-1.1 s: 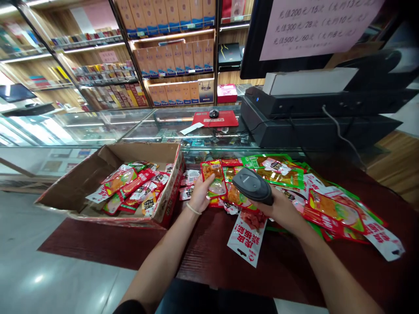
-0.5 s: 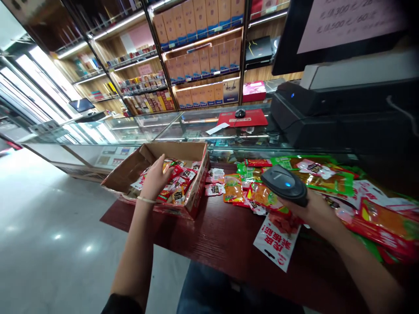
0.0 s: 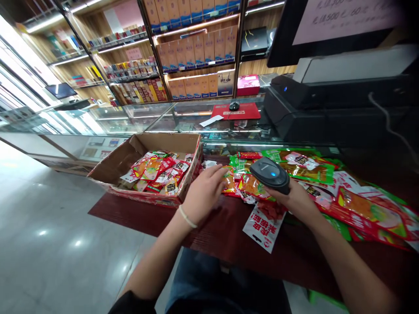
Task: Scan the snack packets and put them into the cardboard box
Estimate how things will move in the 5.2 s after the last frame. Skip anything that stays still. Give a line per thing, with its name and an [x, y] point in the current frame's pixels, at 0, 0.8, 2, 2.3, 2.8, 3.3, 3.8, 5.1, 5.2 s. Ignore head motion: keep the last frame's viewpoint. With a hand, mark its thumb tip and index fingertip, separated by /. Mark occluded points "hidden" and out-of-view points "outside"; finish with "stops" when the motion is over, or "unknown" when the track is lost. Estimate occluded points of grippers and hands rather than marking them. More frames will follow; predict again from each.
black barcode scanner: [270, 174] [272, 173] [273, 174] [281, 169] [270, 175] [265, 180] [274, 174] stops
small white and red snack packet: [212, 185] [218, 191] [208, 189] [214, 169] [229, 160] [229, 160] [228, 142] hidden hidden
left hand: [224, 181]/[231, 169] [216, 185]/[218, 181] [226, 209]/[225, 207] [223, 168]/[224, 170] [229, 164]/[224, 166] [228, 164]/[223, 166] [215, 148]/[210, 149] [217, 168]/[218, 163] [218, 169]/[216, 162]
right hand: [264, 187]/[265, 176] [266, 188]/[265, 177] [266, 187]/[267, 177] [273, 183]/[274, 173] [268, 189]/[269, 172] [264, 194]/[262, 177] [269, 187]/[268, 176] [270, 185]/[270, 173] [271, 185]/[271, 173]

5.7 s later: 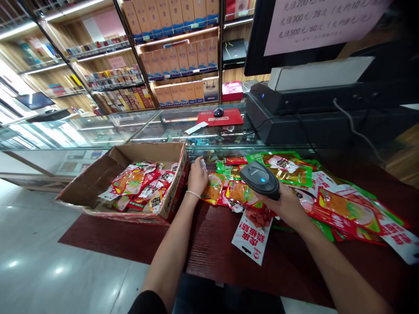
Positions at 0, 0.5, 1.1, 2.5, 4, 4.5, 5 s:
black barcode scanner: [260, 180] [255, 182] [245, 191] [253, 184] [252, 184] [244, 194] [245, 193]
small white and red snack packet: [203, 165] [214, 173] [211, 168] hidden hidden hidden hidden
small white and red snack packet: hidden [193, 178] [193, 178] [193, 178] [210, 166] stops
left hand: [204, 170]/[202, 157] [213, 173]/[210, 171] [210, 172]/[208, 167] [148, 170]/[152, 161] [208, 169]/[205, 169] stops
right hand: [255, 193]/[256, 180] [253, 196]/[253, 180] [250, 206]/[245, 190] [251, 198]/[251, 185] [252, 199]/[251, 182] [248, 209]/[243, 190] [248, 208]/[243, 191]

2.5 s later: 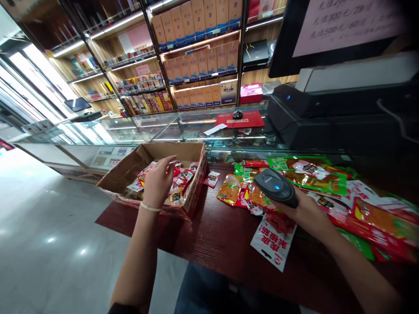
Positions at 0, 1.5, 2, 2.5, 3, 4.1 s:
black barcode scanner: [276, 187] [275, 187] [266, 196] [266, 195] [274, 190] [284, 183]
small white and red snack packet: [211, 179] [231, 166] [228, 167] [228, 167] [173, 150] hidden
orange snack packet: [230, 189] [230, 189] [230, 189] [230, 189] [230, 189] [239, 192]
left hand: [175, 165]/[178, 157] [229, 169]/[224, 169] [226, 169]/[223, 169] [227, 169]/[223, 168] [171, 155]/[166, 150] [242, 189]/[239, 179]
right hand: [273, 201]/[273, 188] [274, 202]/[274, 185] [270, 212]/[264, 193] [270, 211]/[265, 193] [271, 204]/[270, 187] [281, 195]/[281, 182]

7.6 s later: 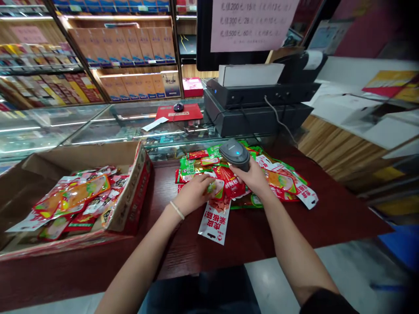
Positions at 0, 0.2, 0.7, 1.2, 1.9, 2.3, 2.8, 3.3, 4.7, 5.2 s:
black barcode scanner: [235, 154] [236, 154] [222, 164] [205, 182] [209, 178] [217, 169] [218, 170] [231, 158] [210, 116] [193, 136]
red-edged orange snack packet: [213, 187] [215, 187] [169, 168] [170, 166] [168, 160] [45, 144] [88, 182] stops
long red snack packet: [229, 181] [229, 181] [229, 181] [229, 181] [229, 181] [229, 181] [229, 181] [229, 181] [166, 135] [156, 142]
left hand: [213, 196]/[219, 183] [216, 200]/[222, 183] [163, 165]/[164, 162] [167, 169]/[162, 169] [164, 163]/[158, 161] [24, 163]/outside [72, 181]/[78, 172] [198, 189]/[201, 181] [151, 146]/[151, 145] [142, 153]/[139, 153]
right hand: [231, 166]/[233, 154] [232, 165]/[234, 154] [219, 175]/[222, 161] [210, 196]/[206, 180] [211, 191]/[208, 176] [214, 182]/[214, 170] [213, 182]/[215, 172] [228, 171]/[229, 163] [203, 131]/[207, 125] [193, 150]/[193, 137]

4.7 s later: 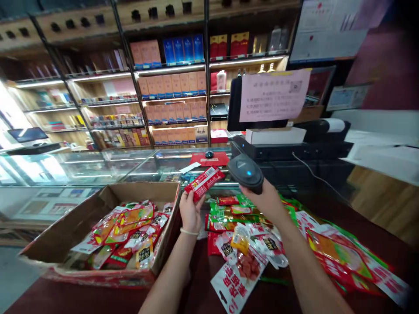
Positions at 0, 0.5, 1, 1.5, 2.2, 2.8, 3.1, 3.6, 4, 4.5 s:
black barcode scanner: [245, 172] [230, 186] [228, 188] [241, 181] [255, 195] [293, 199] [308, 196] [289, 201] [244, 225] [238, 235]
long red snack packet: [205, 181] [195, 185] [197, 185] [152, 187] [138, 211] stops
small white snack packet with black label: [268, 204] [268, 204] [268, 204] [268, 204] [268, 204] [268, 204] [276, 206] [225, 212] [205, 211] [204, 211]
left hand: [193, 190]/[193, 189] [185, 196]/[183, 195] [189, 195]/[185, 192] [138, 201]/[132, 191] [199, 213]/[201, 202] [262, 211]/[260, 200] [284, 218]/[279, 205] [230, 212]/[231, 208] [203, 211]/[204, 210] [203, 212]/[203, 210]
right hand: [241, 185]/[243, 178] [230, 199]/[229, 186] [229, 202]/[227, 189] [233, 196]/[238, 196] [254, 210]/[255, 203] [287, 211]/[290, 212] [300, 208]/[304, 212] [281, 214]/[283, 213] [246, 239]/[244, 219] [243, 251]/[239, 232]

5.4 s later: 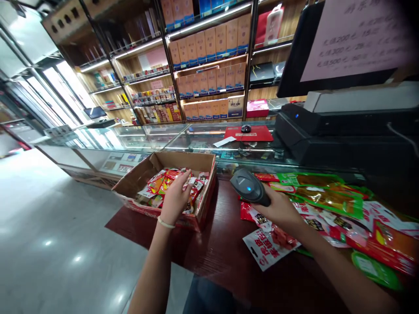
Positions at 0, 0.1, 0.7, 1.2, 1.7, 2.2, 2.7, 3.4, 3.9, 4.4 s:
black barcode scanner: [249, 187] [248, 187] [327, 182] [400, 184] [401, 181] [306, 188] [288, 196] [272, 181] [256, 180] [358, 177]
green-edged snack packet: [311, 181] [311, 181] [324, 182] [336, 182] [308, 173] [255, 186] [255, 185] [202, 153] [177, 183] [177, 183]
left hand: [192, 184]/[193, 171] [192, 185]/[194, 175] [284, 197]/[288, 190] [329, 189]/[323, 186] [283, 175]/[282, 173] [247, 188]/[246, 185] [244, 188]/[244, 184] [189, 163]/[189, 154] [192, 179]/[195, 173] [284, 196]/[288, 187]
right hand: [253, 202]/[250, 188] [251, 202]/[247, 188] [324, 197]/[326, 186] [391, 199]/[392, 193] [378, 194]/[384, 189] [300, 200]/[302, 192] [288, 210]/[286, 193] [267, 198]/[267, 187] [255, 196]/[254, 184] [345, 191]/[347, 188]

